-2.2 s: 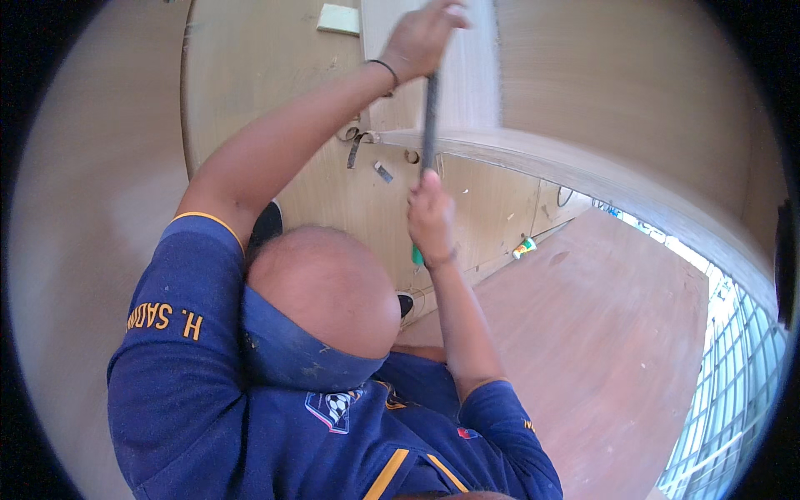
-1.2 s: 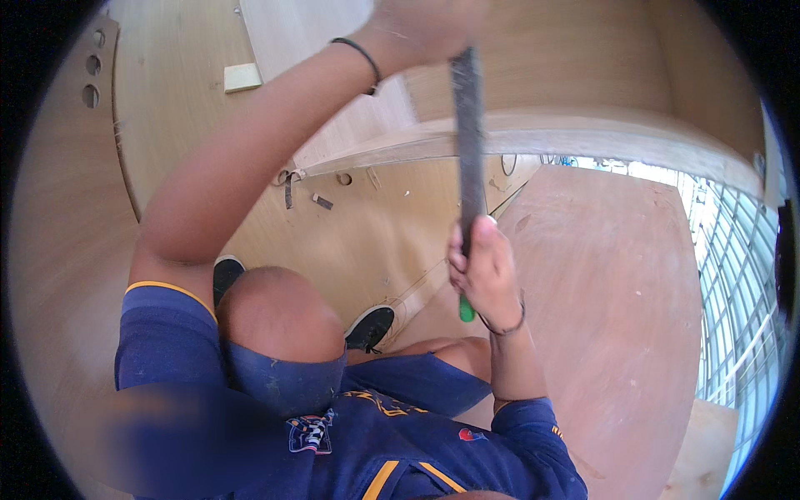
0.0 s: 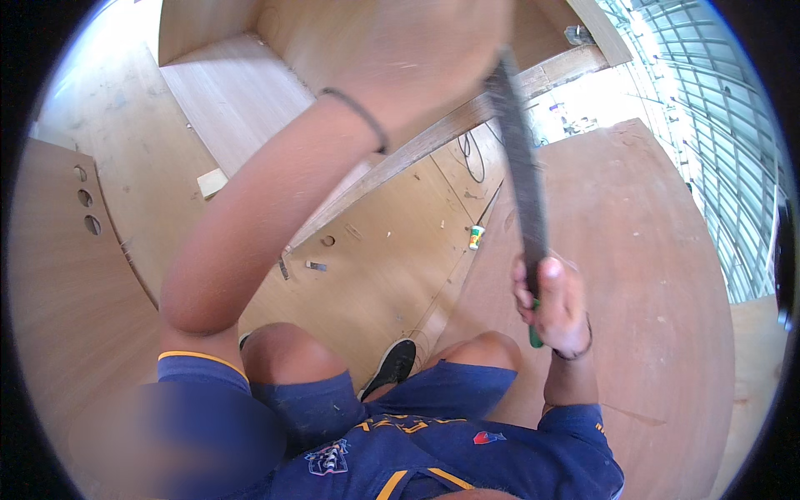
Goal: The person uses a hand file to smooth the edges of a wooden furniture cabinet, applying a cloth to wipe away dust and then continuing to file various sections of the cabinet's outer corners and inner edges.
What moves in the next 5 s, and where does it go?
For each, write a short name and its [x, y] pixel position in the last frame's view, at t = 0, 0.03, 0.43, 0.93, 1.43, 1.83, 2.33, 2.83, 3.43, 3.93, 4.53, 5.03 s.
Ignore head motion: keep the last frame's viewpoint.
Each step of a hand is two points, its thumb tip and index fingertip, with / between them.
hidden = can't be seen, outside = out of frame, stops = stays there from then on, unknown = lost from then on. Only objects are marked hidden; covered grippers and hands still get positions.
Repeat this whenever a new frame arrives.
metal hand file with green handle: [528, 200] [544, 206] [498, 169] [472, 163] [453, 169] [442, 176] [424, 195] [322, 275] [309, 242] [311, 235] [313, 234] [297, 226]
left hand: outside outside outside outside outside outside [346, 23]/[355, 21] [226, 245]/[225, 239] [304, 278]/[267, 241] [326, 264]/[308, 234] [322, 261]/[310, 232] [315, 261]/[305, 229]
right hand: [546, 255]/[515, 282] [561, 261]/[527, 286] [520, 214]/[491, 252] [494, 204]/[471, 242] [470, 200]/[452, 239] [462, 222]/[446, 255] [458, 228]/[441, 259] [345, 279]/[352, 269] [321, 230]/[327, 230] [329, 228]/[334, 229] [328, 225]/[335, 225] [312, 215]/[317, 215]

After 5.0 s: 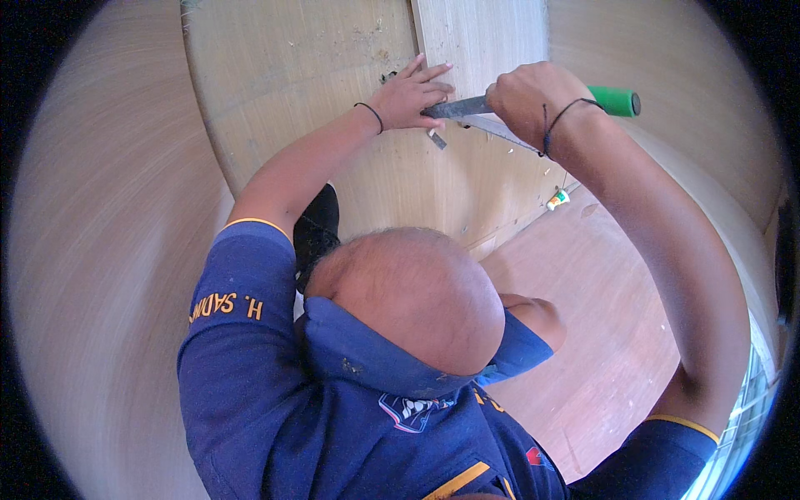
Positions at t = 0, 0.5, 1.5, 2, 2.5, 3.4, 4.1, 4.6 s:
metal hand file with green handle: [482, 105] [482, 119] [474, 131] [470, 164] [481, 209] [488, 184] [465, 125] [461, 115]
left hand: [434, 130]/[448, 91] [427, 146]/[443, 85] [428, 138]/[448, 99] [414, 150]/[430, 94] [380, 95]/[381, 83] [382, 119]/[409, 75] [428, 125]/[418, 98] [424, 119]/[417, 99]
right hand: [516, 115]/[516, 114] [514, 129]/[514, 128] [495, 151]/[498, 151] [487, 181]/[488, 184] [499, 221]/[496, 213] [499, 199]/[501, 201] [491, 136]/[494, 133] [486, 138]/[488, 141]

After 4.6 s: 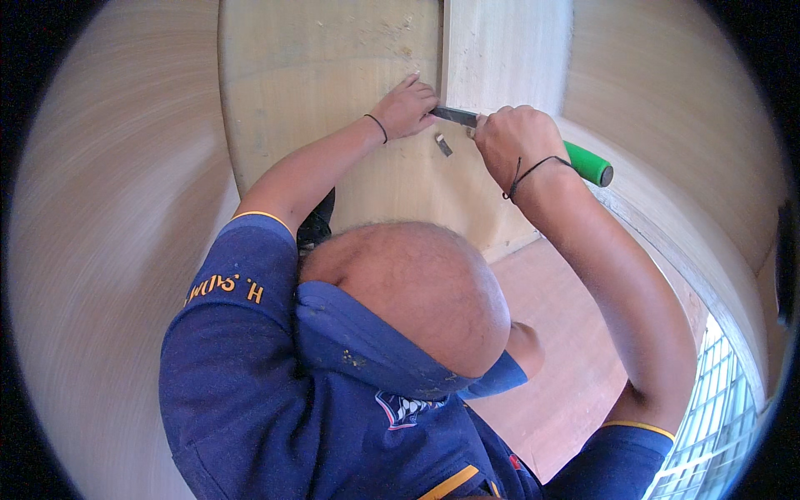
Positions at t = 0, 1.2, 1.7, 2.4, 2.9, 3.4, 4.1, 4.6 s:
metal hand file with green handle: [476, 121] [484, 198] [497, 199] [510, 229] [512, 216] [562, 228] [528, 352] [528, 333]
left hand: [436, 126]/[432, 106] [426, 183]/[443, 140] [425, 100]/[428, 83] [588, 176]/[594, 156] [562, 147]/[562, 132] unknown
right hand: [498, 145]/[498, 149] [500, 216]/[495, 203] [512, 244]/[509, 223] [514, 255]/[511, 239] [516, 240]/[508, 229] [552, 247]/[552, 238] [520, 359]/[508, 367] [511, 354]/[504, 344]

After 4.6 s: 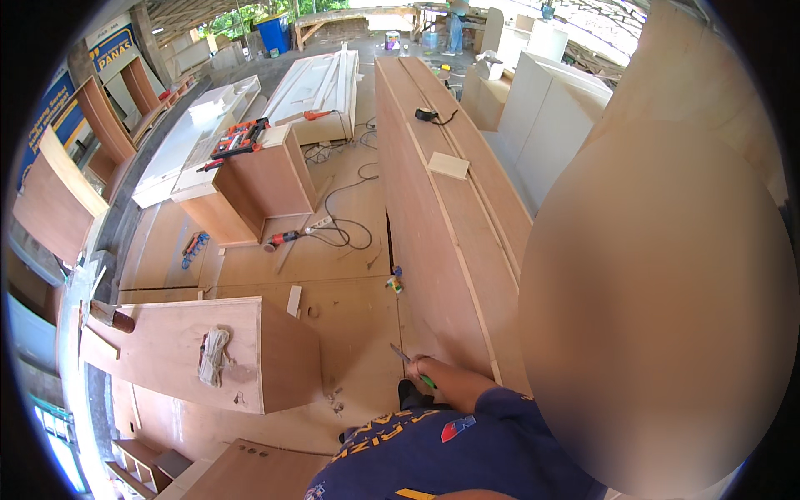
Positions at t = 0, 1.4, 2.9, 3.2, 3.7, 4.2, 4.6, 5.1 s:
metal hand file with green handle: [410, 362] [367, 307] [288, 313] [289, 311] [295, 305] [293, 306] [293, 308] [281, 312]
left hand: [346, 449]/[342, 450] [280, 321]/[261, 312] [257, 307]/[232, 312] [258, 305]/[231, 313] [260, 300]/[232, 312] [258, 301]/[232, 312] [260, 303]/[234, 312] [249, 307]/[232, 311]
right hand: [415, 380]/[416, 378] [357, 309]/[366, 316] [308, 307]/[303, 308] [310, 305]/[306, 306] [313, 303]/[306, 302] [314, 304]/[305, 302] [312, 305]/[305, 304] [300, 307]/[291, 306]

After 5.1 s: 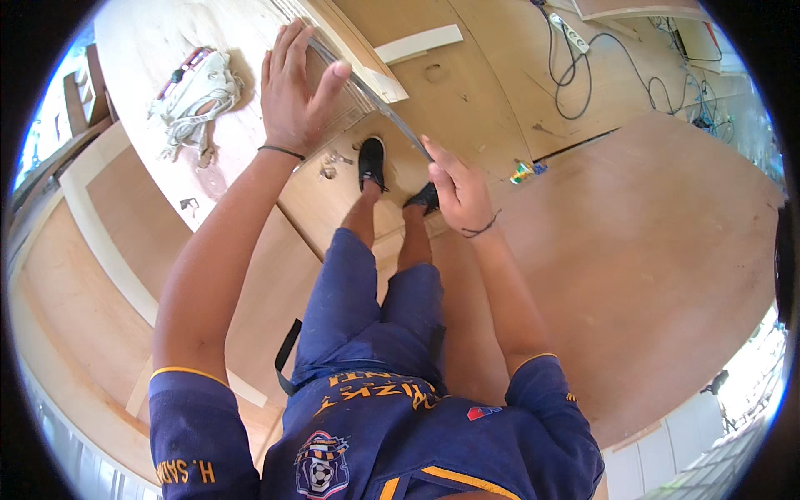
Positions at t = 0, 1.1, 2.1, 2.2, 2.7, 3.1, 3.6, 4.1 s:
metal hand file with green handle: [398, 122] [385, 165] [409, 135] [412, 137] [439, 140] [435, 140] [416, 96] [400, 145]
left hand: [350, 67]/[312, 27] [290, 73]/[292, 36] [377, 82]/[305, 25] [377, 86]/[303, 26] [384, 84]/[304, 32] [383, 82]/[307, 31] [355, 74]/[303, 28] [356, 82]/[300, 29]
right hand: [432, 167]/[425, 141] [428, 215]/[409, 182] [437, 182]/[434, 160] [440, 186]/[435, 165] [459, 183]/[450, 203] [453, 183]/[448, 201] [445, 138]/[432, 128] [441, 193]/[431, 164]

